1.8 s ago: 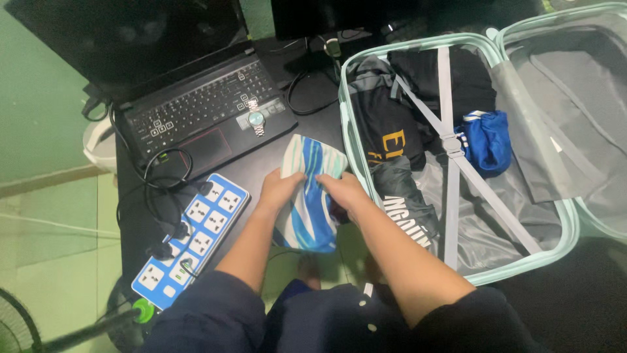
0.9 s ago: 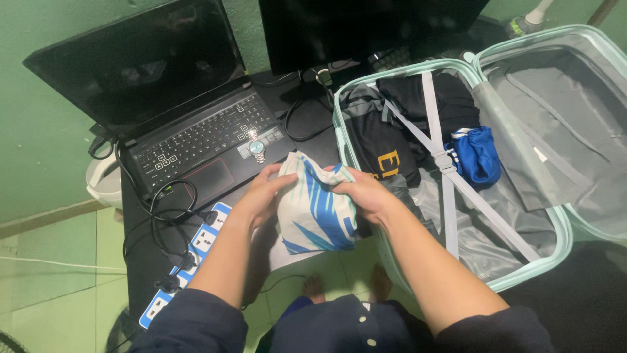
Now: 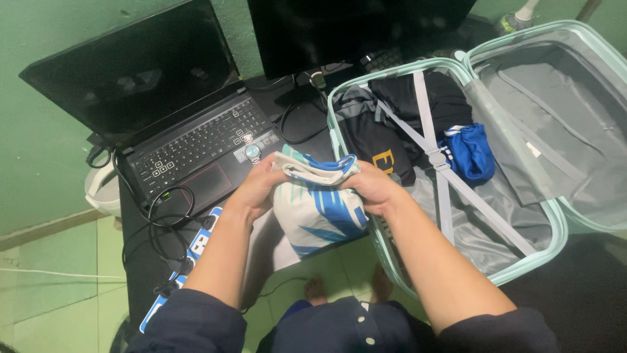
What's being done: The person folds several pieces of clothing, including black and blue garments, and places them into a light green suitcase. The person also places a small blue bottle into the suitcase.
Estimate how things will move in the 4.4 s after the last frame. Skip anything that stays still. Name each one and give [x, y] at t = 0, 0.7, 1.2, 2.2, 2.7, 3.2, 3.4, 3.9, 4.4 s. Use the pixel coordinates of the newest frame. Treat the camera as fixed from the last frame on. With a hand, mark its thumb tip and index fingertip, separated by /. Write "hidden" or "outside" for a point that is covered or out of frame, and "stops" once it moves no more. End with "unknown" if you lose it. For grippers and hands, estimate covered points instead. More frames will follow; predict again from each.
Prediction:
white and blue patterned garment: [318, 201] [320, 190] [319, 188] [313, 184] [319, 182] [322, 170] [317, 169] [325, 180] [327, 172]
left hand: [296, 174]/[298, 157] [299, 163]/[301, 135] [289, 166]/[301, 163] [293, 155]/[292, 143] [287, 127]/[281, 148] [310, 157]/[316, 142] [303, 147]/[306, 136] [305, 160]/[307, 136] [307, 146]/[309, 131]
right hand: [336, 188]/[324, 171] [338, 175]/[328, 157] [351, 150]/[328, 157] [345, 154]/[333, 141] [338, 157]/[337, 130] [344, 145]/[349, 118] [343, 143]/[333, 136] [347, 160]/[347, 131] [371, 133]/[345, 135]

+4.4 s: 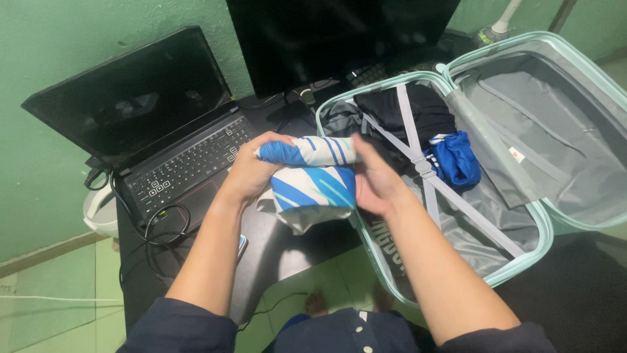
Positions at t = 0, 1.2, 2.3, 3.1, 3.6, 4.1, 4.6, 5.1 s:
white and blue patterned garment: [310, 181] [365, 183] [441, 217] [430, 193] [423, 177] stops
left hand: [293, 158]/[294, 144] [350, 174]/[357, 150] [413, 180]/[408, 175] [410, 174]/[399, 163] [449, 169]/[434, 146] [439, 205]/[433, 176] [436, 206]/[433, 179] [579, 220]/[581, 198]
right hand: [352, 143]/[329, 146] [370, 165]/[352, 152] [436, 215]/[442, 193] [433, 193]/[433, 174] [462, 176]/[476, 162] [453, 209]/[477, 200] [434, 222]/[443, 209] [584, 229]/[607, 224]

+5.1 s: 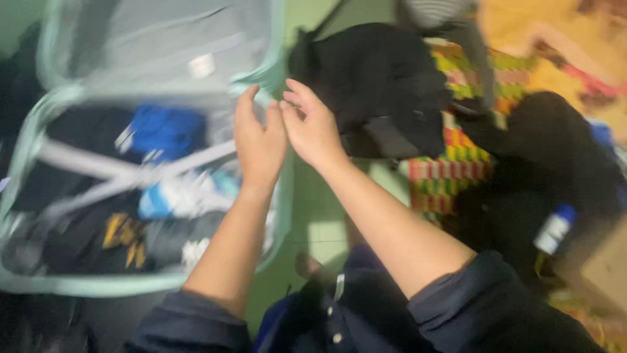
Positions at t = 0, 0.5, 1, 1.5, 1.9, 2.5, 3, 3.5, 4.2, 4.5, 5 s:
small spray bottle with blue cap: [555, 228] [555, 228] [531, 196] [502, 214] [582, 112] outside [80, 182] [182, 171] [185, 166] stops
left hand: [272, 106]/[255, 87] [495, 90]/[486, 87] [524, 173]/[510, 167] [512, 208]/[487, 196] [565, 120]/[554, 121] outside [52, 192]/[67, 180] [122, 184]/[109, 183] [117, 211]/[82, 235] [118, 218]/[86, 236] [119, 219]/[85, 238]
right hand: [283, 105]/[288, 81] [514, 82]/[526, 74] [508, 203]/[532, 207] [480, 222]/[499, 226] [552, 129]/[566, 123] outside [82, 189]/[81, 170] [149, 182]/[167, 162] [129, 195]/[82, 183] [127, 187]/[73, 177] [82, 196]/[60, 186]

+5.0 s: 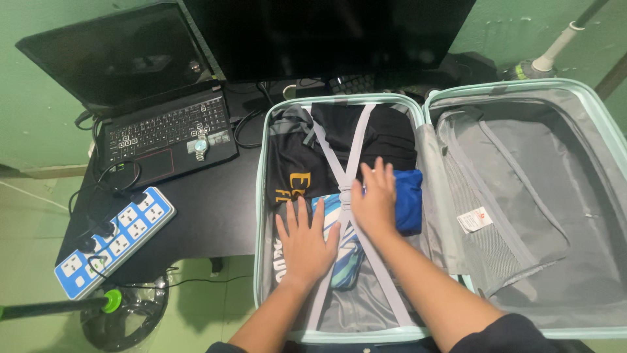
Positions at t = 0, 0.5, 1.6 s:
left hand: [337, 227]/[319, 202] [289, 218]/[278, 189] [291, 206]/[281, 174]
right hand: [356, 184]/[363, 165] [315, 203]/[323, 184] [344, 196]/[367, 178]

